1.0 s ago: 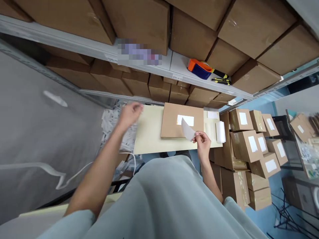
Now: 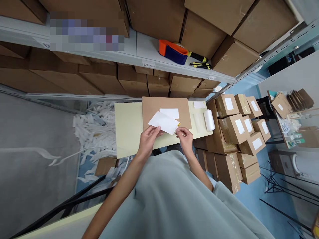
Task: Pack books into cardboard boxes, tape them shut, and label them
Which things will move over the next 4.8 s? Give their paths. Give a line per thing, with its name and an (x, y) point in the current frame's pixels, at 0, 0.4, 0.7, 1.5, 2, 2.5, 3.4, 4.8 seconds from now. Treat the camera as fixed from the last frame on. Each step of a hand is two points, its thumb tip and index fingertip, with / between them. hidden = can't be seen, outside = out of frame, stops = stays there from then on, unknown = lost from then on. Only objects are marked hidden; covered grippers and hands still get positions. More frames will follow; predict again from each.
white adhesive label: (164, 123) (172, 123) (161, 127) (171, 122) (169, 113) stops
left hand: (161, 126)/(161, 126) (163, 129)/(162, 129) (160, 124)/(158, 123) (162, 120)/(159, 121) (160, 112)/(159, 113) (159, 111)/(159, 113) (158, 112)/(159, 114) (160, 116)/(159, 108)
right hand: (176, 129)/(176, 131) (181, 129)/(181, 131) (175, 137)/(173, 139) (183, 125)/(183, 127) (177, 111)/(179, 114) (177, 111)/(179, 113) (179, 113)/(178, 114) (175, 117)/(176, 109)

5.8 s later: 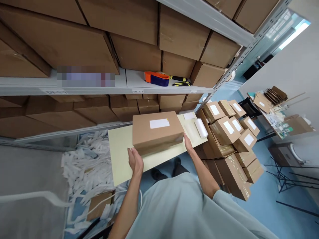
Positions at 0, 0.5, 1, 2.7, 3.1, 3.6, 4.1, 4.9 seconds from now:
white adhesive label: (159, 123) hidden hidden (270, 172) hidden hidden hidden hidden
taped cardboard box: (158, 132) (182, 136) (247, 178) (261, 177) (253, 173) (255, 177) (255, 177) hidden
right hand: (185, 132)/(182, 131) (223, 156)/(211, 147) (294, 234)/(274, 217) (279, 189)/(274, 189) (267, 180)/(263, 182) (277, 174)/(271, 173) (259, 164)/(251, 156) (193, 114)/(191, 113)

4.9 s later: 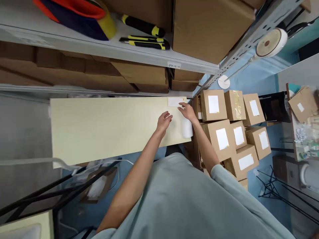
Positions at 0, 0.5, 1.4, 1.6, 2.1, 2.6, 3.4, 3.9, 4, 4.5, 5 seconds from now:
left hand: (172, 116)/(169, 112) (174, 106)/(171, 106) (171, 109)/(169, 106) unknown
right hand: (178, 107)/(177, 104) (180, 100)/(179, 97) (182, 106)/(186, 103) (182, 103)/(184, 100) (180, 101)/(180, 98) (45, 174)/(56, 162) outside outside outside outside unknown

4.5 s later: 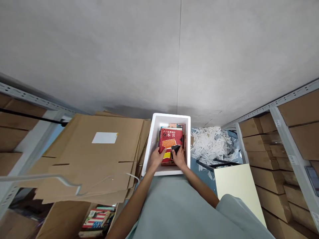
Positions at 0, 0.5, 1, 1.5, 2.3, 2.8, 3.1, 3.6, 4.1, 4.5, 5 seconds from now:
red paperback book: (171, 144) (177, 152) (214, 234) outside outside outside outside outside outside outside outside
left hand: (168, 147)/(164, 149) (164, 174)/(166, 157) outside/(200, 218) outside outside outside outside outside outside outside outside
right hand: (173, 150)/(181, 145) (192, 160)/(189, 153) outside unknown

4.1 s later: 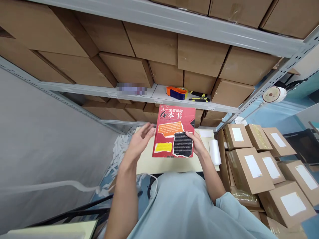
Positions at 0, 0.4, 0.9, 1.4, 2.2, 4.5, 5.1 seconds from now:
red paperback book: (174, 131) (173, 130) (172, 146) (168, 136) (171, 132) (157, 136) (165, 137)
left hand: (158, 129)/(156, 123) (165, 138)/(163, 131) (160, 141)/(161, 139) (158, 134)/(155, 133) (166, 135)/(164, 130) (131, 140)/(132, 143) (160, 142)/(159, 139)
right hand: (185, 132)/(182, 130) (184, 137)/(180, 133) (187, 142)/(184, 137) (182, 133)/(179, 131) (174, 134)/(176, 130) (186, 132)/(187, 130) (174, 138)/(176, 131)

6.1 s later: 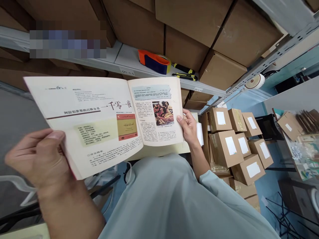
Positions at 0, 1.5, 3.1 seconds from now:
red paperback book: (127, 119) (132, 124) (88, 125)
right hand: (178, 116)/(175, 111) (168, 117)/(168, 115) (105, 124)/(112, 120)

